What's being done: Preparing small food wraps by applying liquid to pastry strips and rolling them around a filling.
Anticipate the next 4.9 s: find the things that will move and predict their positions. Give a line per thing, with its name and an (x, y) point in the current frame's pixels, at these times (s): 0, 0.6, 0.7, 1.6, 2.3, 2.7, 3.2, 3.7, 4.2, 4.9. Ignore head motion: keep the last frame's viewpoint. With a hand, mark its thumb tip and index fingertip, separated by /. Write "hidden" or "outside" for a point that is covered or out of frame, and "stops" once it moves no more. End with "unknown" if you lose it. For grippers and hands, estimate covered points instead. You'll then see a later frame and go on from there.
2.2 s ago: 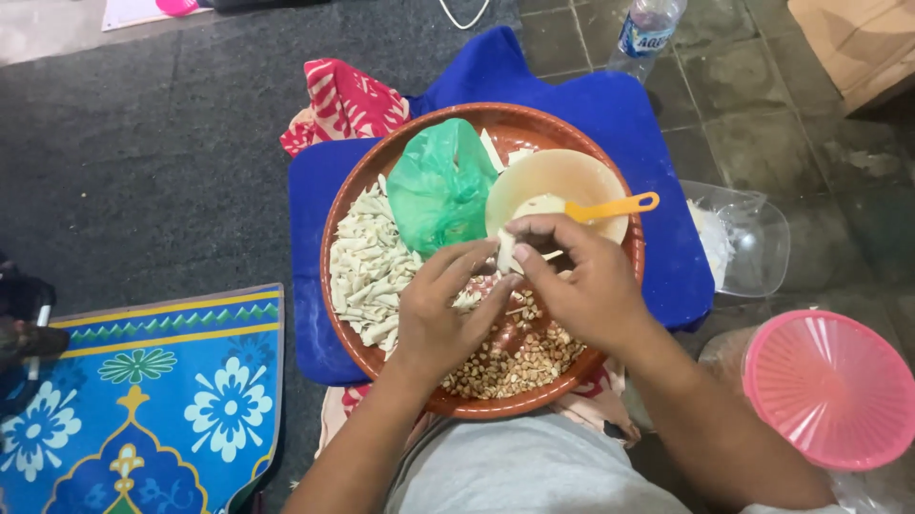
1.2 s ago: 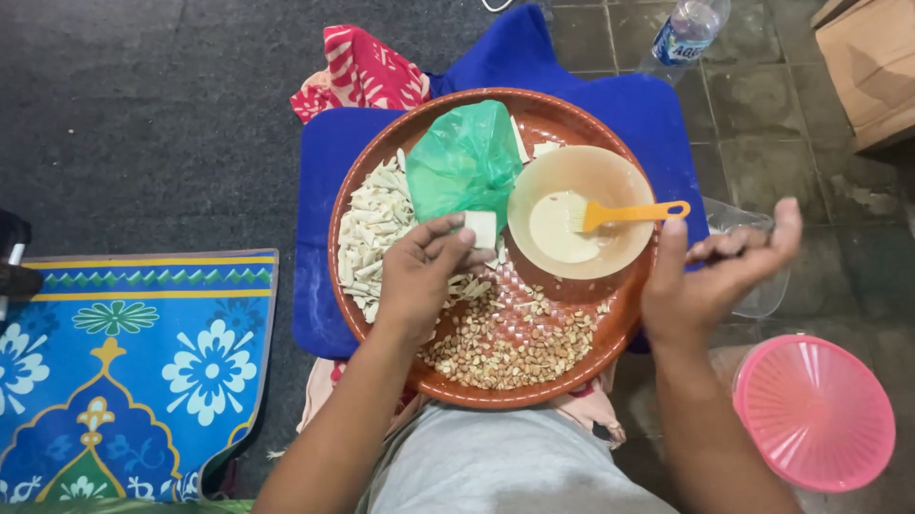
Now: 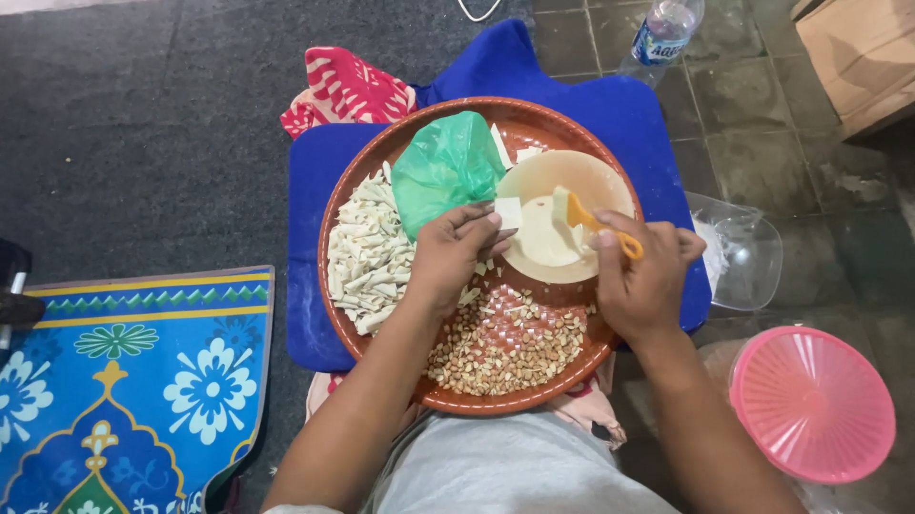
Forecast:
orange pastry brush: (592, 221) (620, 243) (617, 243) (626, 250) (626, 218) (618, 213) (611, 216) (605, 218) (612, 206) (635, 214)
small white pastry square: (508, 213) (529, 224) (536, 228) (531, 221) (539, 239) (537, 243) (535, 244) (533, 245) (526, 245) (524, 243)
left hand: (494, 218)/(490, 211) (514, 230)/(511, 218) (520, 233)/(518, 221) (515, 227)/(513, 213) (528, 240)/(527, 228) (525, 244)/(523, 232) (522, 244)/(521, 232) (520, 244)/(519, 232) (511, 246)/(509, 230) (540, 216)/(552, 210)
right hand: (601, 236)/(597, 215) (639, 266)/(637, 237) (636, 268)/(632, 238) (652, 269)/(641, 245) (671, 195)/(638, 201) (657, 186)/(625, 195) (645, 187)/(615, 201) (638, 189)/(609, 204) (639, 185)/(616, 199) (659, 203)/(637, 206)

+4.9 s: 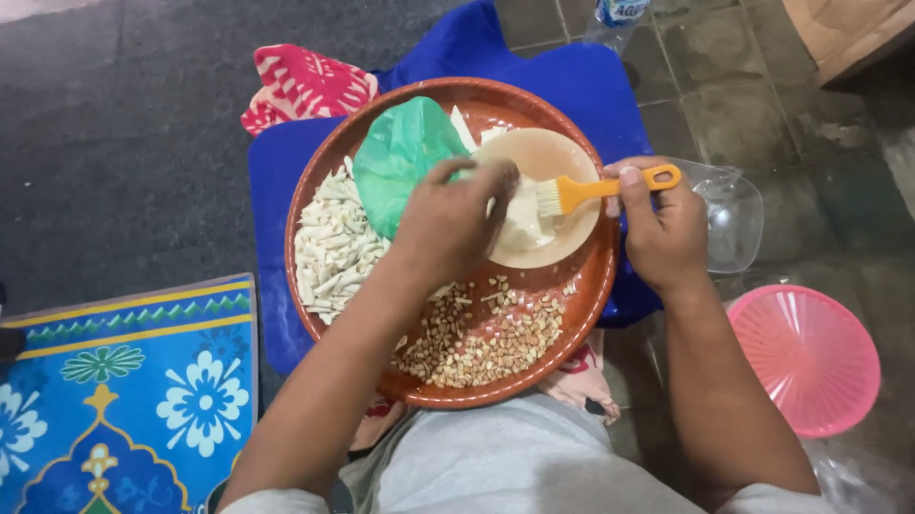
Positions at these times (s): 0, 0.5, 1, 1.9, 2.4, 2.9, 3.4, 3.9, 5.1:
small white pastry square: (492, 229) (489, 228) (436, 273) (432, 265) (455, 255) (488, 254) (495, 254) stops
left hand: (502, 199)/(514, 193) (480, 219)/(463, 192) (415, 271)/(400, 251) (411, 271)/(395, 253) (437, 266)/(420, 250) (479, 262)/(457, 247) (482, 269)/(461, 235) (491, 268)/(459, 235) (498, 267)/(458, 240)
right hand: (625, 175)/(603, 180) (606, 184)/(630, 150) (474, 326)/(473, 311) (449, 332)/(444, 322) (484, 325)/(477, 308) (498, 265)/(498, 258) (510, 264)/(512, 255) (509, 263)/(496, 259) (522, 263)/(511, 260)

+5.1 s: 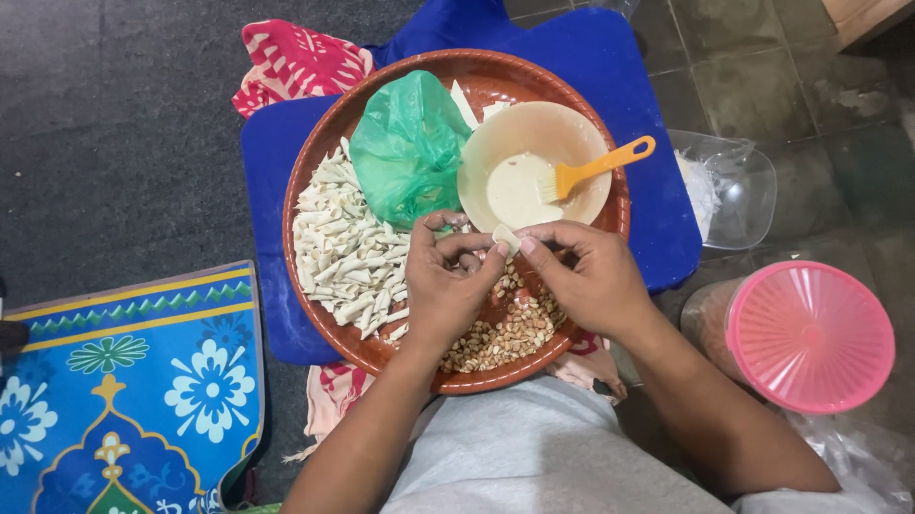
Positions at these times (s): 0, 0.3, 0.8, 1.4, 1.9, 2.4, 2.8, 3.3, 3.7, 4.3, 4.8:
orange pastry brush: (593, 167) (593, 167) (593, 167) (593, 167) (593, 167) (596, 165) (595, 186) (601, 205) (597, 204) (607, 206) (598, 210)
small white pastry square: (505, 240) (504, 240) (508, 241) (511, 247) (527, 183) (534, 157) (512, 138) stops
left hand: (502, 250)/(460, 223) (501, 249)/(458, 224) (513, 252)/(462, 228) (524, 258)/(468, 232) (526, 189)/(479, 164) (537, 169)/(478, 141) (519, 144)/(459, 122) (523, 147)/(467, 128) stops
right hand: (527, 246)/(516, 243) (530, 249)/(519, 243) (529, 253)/(518, 248) (544, 250)/(519, 249) (570, 206)/(557, 185) (606, 174)/(639, 135) (606, 192)/(601, 179) (625, 219)/(620, 201) (621, 217)/(613, 202) (633, 218)/(622, 204) (623, 220)/(614, 208)

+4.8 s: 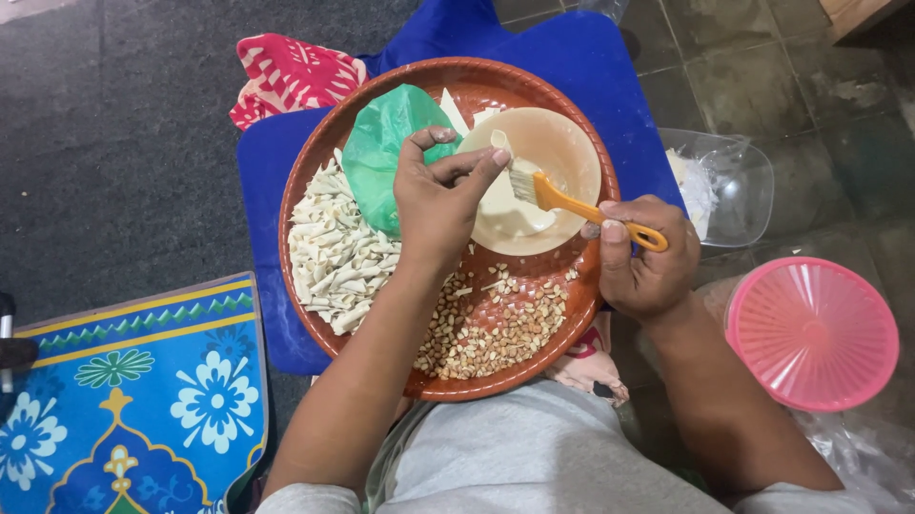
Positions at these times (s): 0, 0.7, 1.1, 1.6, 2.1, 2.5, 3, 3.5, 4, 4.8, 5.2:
orange pastry brush: (586, 211) (602, 195) (585, 185) stops
small white pastry square: (500, 144) (516, 193) (512, 195) (527, 202) (529, 197) (533, 197) (534, 196) (519, 203) (317, 254) hidden hidden
left hand: (504, 150)/(450, 135) (510, 185)/(465, 166) (509, 187)/(468, 173) (521, 197)/(483, 182) (520, 197)/(486, 182) (525, 202)/(490, 184) (528, 199)/(492, 180) (511, 206)/(483, 186) (320, 264)/(288, 242) (339, 335)/(329, 317) (347, 342)/(339, 321)
right hand: (610, 222)/(602, 209) (627, 190)/(619, 180) (585, 189)/(615, 150) (527, 216)/(527, 190) (533, 207)/(533, 188) (539, 204)/(540, 187) (534, 211)/(536, 185) (509, 242)/(530, 188) (512, 263)/(520, 229) (510, 258)/(515, 225) (509, 259)/(509, 231)

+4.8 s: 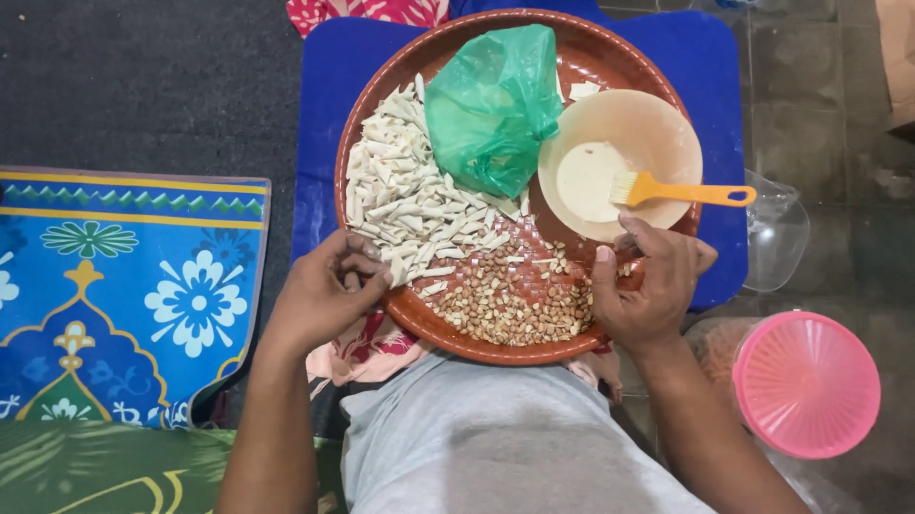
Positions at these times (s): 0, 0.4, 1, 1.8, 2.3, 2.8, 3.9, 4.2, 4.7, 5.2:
green plastic bag: (492, 109) (492, 109) (492, 109) (502, 93) (485, 89) (478, 103) (477, 97) (481, 97) (475, 103) (466, 103)
left hand: (385, 280)/(376, 259) (389, 289)/(382, 266) (439, 316)/(432, 291) (527, 158)/(508, 97) (470, 124)/(457, 117) (477, 167)/(469, 145) (481, 159)/(466, 121) (475, 153)/(464, 128) (454, 159)/(446, 133) (442, 160)/(431, 132)
right hand: (603, 245)/(621, 214) (600, 246)/(612, 218) (526, 300)/(520, 282) (539, 310)/(534, 292) (540, 164)/(527, 145) (529, 132)/(530, 110) (492, 137)/(508, 124) (488, 128)/(505, 117) (472, 124)/(491, 116) (454, 125)/(474, 120)

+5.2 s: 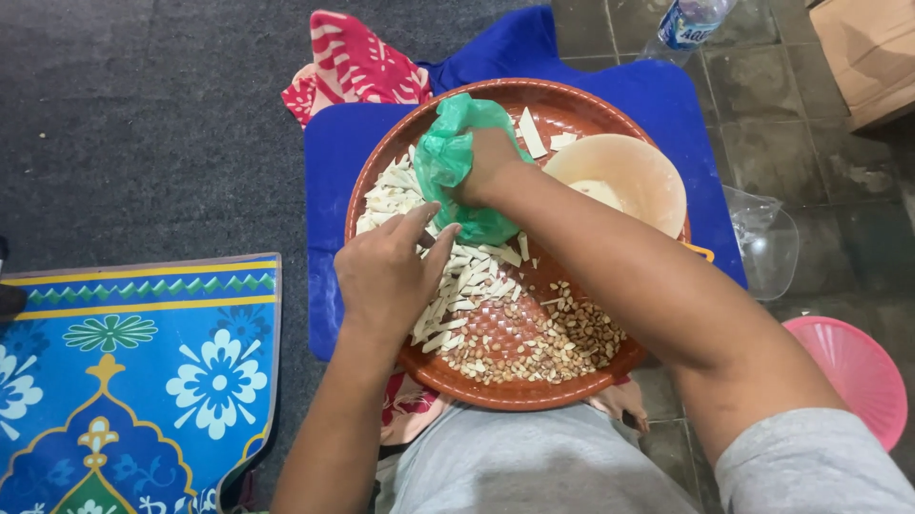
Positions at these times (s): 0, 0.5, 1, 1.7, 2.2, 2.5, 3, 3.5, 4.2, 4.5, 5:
small white pastry square: hidden hidden hidden (494, 275) (488, 296) (493, 301) (507, 301) (528, 303) (529, 306) (524, 297) (521, 291)
green plastic bag: (456, 164) (454, 166) (469, 166) (492, 166) stops
left hand: (445, 229)/(433, 206) (451, 229)/(437, 210) (470, 235)/(464, 213) (489, 281)/(492, 283) (484, 304)/(474, 293) (489, 312)/(477, 303) (497, 311)/(487, 304) (521, 324)/(511, 307) (525, 326)/(516, 310) (519, 317)/(512, 307) (515, 301)/(513, 290)
right hand: (448, 186)/(465, 178) (444, 180)/(463, 174) (489, 159)/(495, 154) (550, 297)/(538, 296) (519, 327)/(521, 317) (511, 318)/(518, 311) (531, 314)/(532, 303) (549, 308)/(549, 298) (550, 318)/(542, 308) (548, 320)/(538, 310) (721, 278)/(733, 270)

